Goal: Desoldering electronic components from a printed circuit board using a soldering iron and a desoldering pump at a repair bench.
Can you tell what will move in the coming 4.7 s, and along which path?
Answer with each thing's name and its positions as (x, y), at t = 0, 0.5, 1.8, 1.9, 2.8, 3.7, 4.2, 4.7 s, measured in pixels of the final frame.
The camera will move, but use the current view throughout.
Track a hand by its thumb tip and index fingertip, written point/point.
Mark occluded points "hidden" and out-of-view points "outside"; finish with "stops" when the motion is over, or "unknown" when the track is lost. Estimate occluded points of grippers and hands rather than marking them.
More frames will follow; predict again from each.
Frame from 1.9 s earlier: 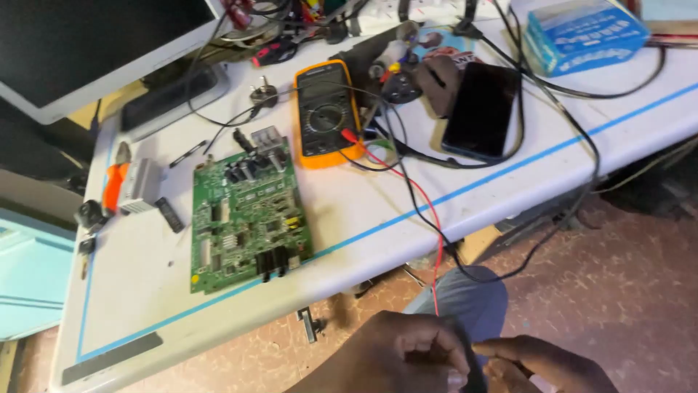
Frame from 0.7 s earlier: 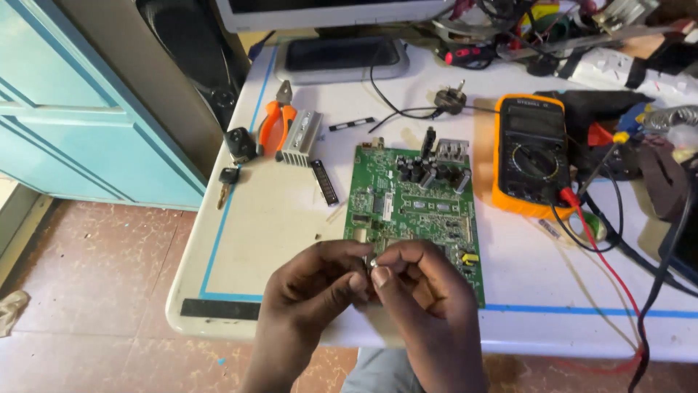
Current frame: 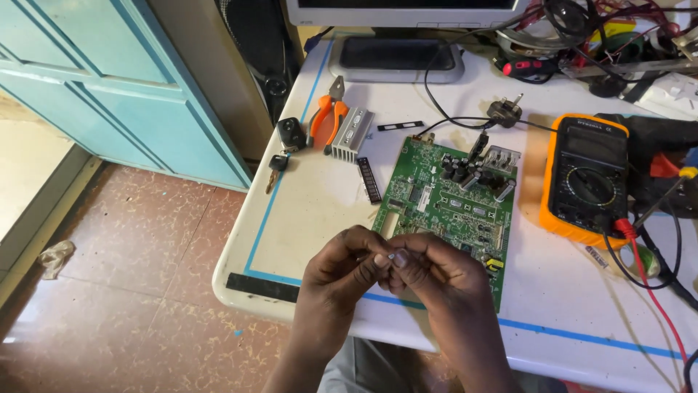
tiny silver metal component: (390, 257) (367, 244) hidden hidden (392, 170) stops
left hand: (386, 259)/(389, 258) (369, 244)/(374, 243) (370, 165)/(379, 173) (373, 167)/(385, 167) (390, 268)/(394, 244) (373, 276)/(378, 260) (381, 289)/(383, 272) (388, 295)/(372, 319)
right hand: (396, 258)/(382, 254) (415, 272)/(404, 256) (455, 288)/(444, 277) (454, 288)/(442, 278) (462, 290)/(438, 276) (541, 312)/(509, 319) (535, 319)/(497, 314) (536, 315)/(498, 313)

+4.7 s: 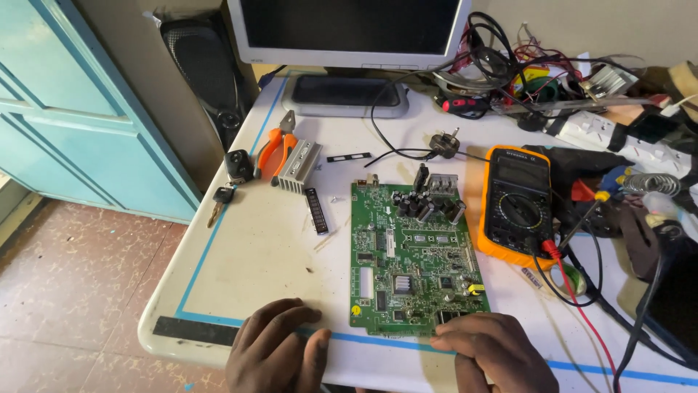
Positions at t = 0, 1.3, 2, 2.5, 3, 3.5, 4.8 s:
left hand: (324, 329)/(309, 357) (321, 317)/(323, 321) (323, 324)/(327, 297) (320, 327)/(331, 303) (327, 328)/(336, 303) (327, 335)/(327, 308) outside
right hand: (473, 341)/(436, 341) (467, 342)/(431, 342) (472, 346)/(430, 340) (464, 346)/(430, 342) (467, 343)/(433, 339) outside/(382, 383) outside

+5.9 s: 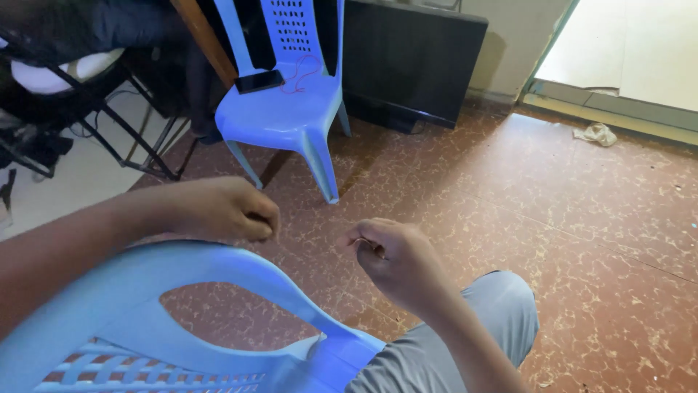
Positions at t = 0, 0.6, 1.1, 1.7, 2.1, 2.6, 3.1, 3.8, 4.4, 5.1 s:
white spool of solder wire: hidden hidden hidden (98, 84) (167, 109) (476, 354) outside outside hidden outside
left hand: (264, 232)/(267, 246) (220, 217)/(229, 226) (139, 132)/(155, 144) (106, 106)/(69, 95) (174, 116)/(139, 106) (466, 360)/(467, 342) outside outside unknown
right hand: (364, 245)/(342, 245) (287, 206)/(274, 208) (248, 194)/(240, 196) (356, 255)/(344, 256) (436, 310)/(425, 303) (482, 386)/(492, 351) outside outside unknown

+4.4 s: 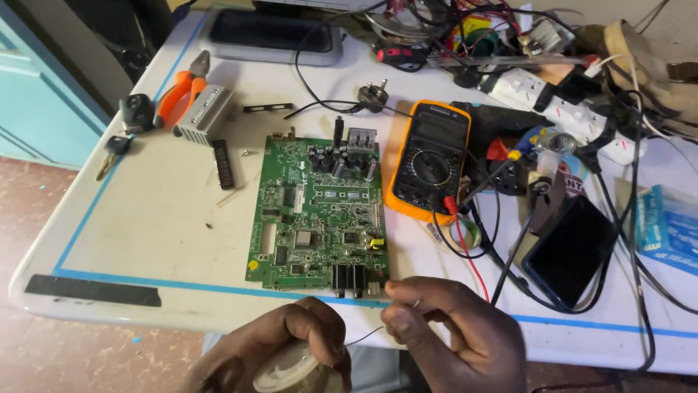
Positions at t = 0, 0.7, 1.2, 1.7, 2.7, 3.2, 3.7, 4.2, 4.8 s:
green printed circuit board: (320, 213) (320, 213) (320, 213) (320, 213) (320, 213) (319, 225) (397, 249) (304, 185) (313, 202)
white spool of solder wire: (289, 369) (187, 235) (172, 230) stops
soldering iron with translucent handle: (546, 163) (447, 183) (383, 196) (377, 219) (361, 230) (352, 236) (543, 154) (495, 208) (425, 229)
left hand: (236, 365)/(326, 357) (215, 229)/(192, 197) (321, 187)/(322, 154) (304, 185)/(330, 154) (283, 232)/(310, 165) (251, 226)/(290, 192) (296, 224)/(323, 189) (281, 204)/(293, 194) (235, 243)/(265, 228)

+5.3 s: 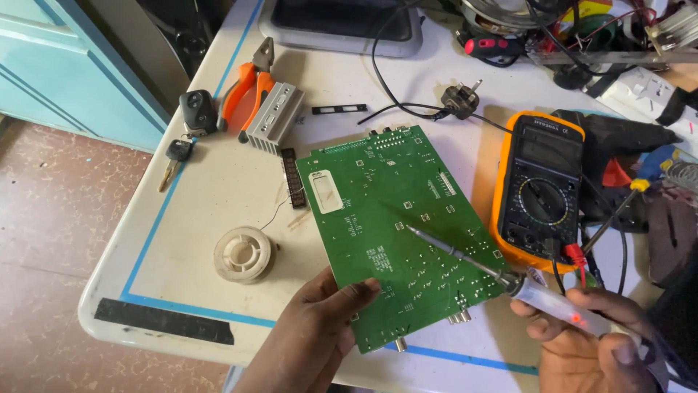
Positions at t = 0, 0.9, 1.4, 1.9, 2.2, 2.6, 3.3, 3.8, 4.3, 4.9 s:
soldering iron with translucent handle: (529, 291) (551, 311) (561, 291) (534, 280) (530, 291) (542, 300) (542, 315) (541, 315) (542, 315) (550, 315)
left hand: (377, 282)/(393, 257) (376, 281)/(393, 253) (364, 304)/(383, 272) (368, 292)/(389, 262) (370, 292)/(389, 261) (367, 297)/(384, 263) (367, 293)/(386, 262) (369, 294)/(388, 263) (369, 296)/(387, 262) (323, 317)/(347, 295)
right hand: (621, 345)/(584, 299) (612, 313)/(572, 337) (657, 319)/(616, 296) (566, 324)/(556, 277) (552, 306)/(545, 280) (571, 306)/(559, 286) (557, 309)/(533, 312) (571, 324)/(557, 304) (569, 324)/(552, 304) (579, 319)/(557, 309)

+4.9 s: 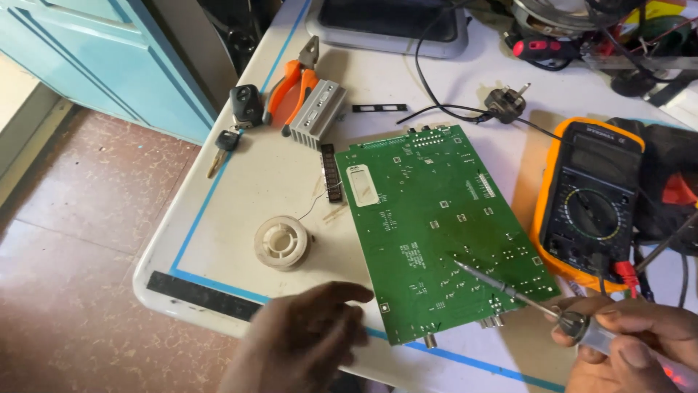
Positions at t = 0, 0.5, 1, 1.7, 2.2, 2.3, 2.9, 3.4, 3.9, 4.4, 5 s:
white spool of solder wire: (281, 241) (233, 278) hidden hidden (271, 333) (300, 359) hidden hidden hidden hidden hidden
soldering iron with translucent handle: (589, 332) (593, 343) (585, 337) (573, 334) (576, 344) (584, 342) (585, 347) (580, 343) (584, 342) (583, 344) (578, 345)
left hand: (353, 307)/(376, 289) (231, 246)/(245, 238) (396, 275)/(399, 284) (400, 272)/(404, 281) (293, 279)/(303, 265) (323, 292)/(333, 277) (359, 302)/(347, 312) (376, 298)/(371, 306) stops
right hand: (622, 339)/(597, 327) (626, 357)/(607, 326) (614, 349)/(605, 327) (602, 343)/(597, 324) (596, 333)/(554, 330) (604, 336)/(572, 320) (626, 357)/(597, 330) (598, 334)/(550, 327) (622, 354)/(594, 328) (618, 357)/(593, 329) (604, 345)/(570, 324)

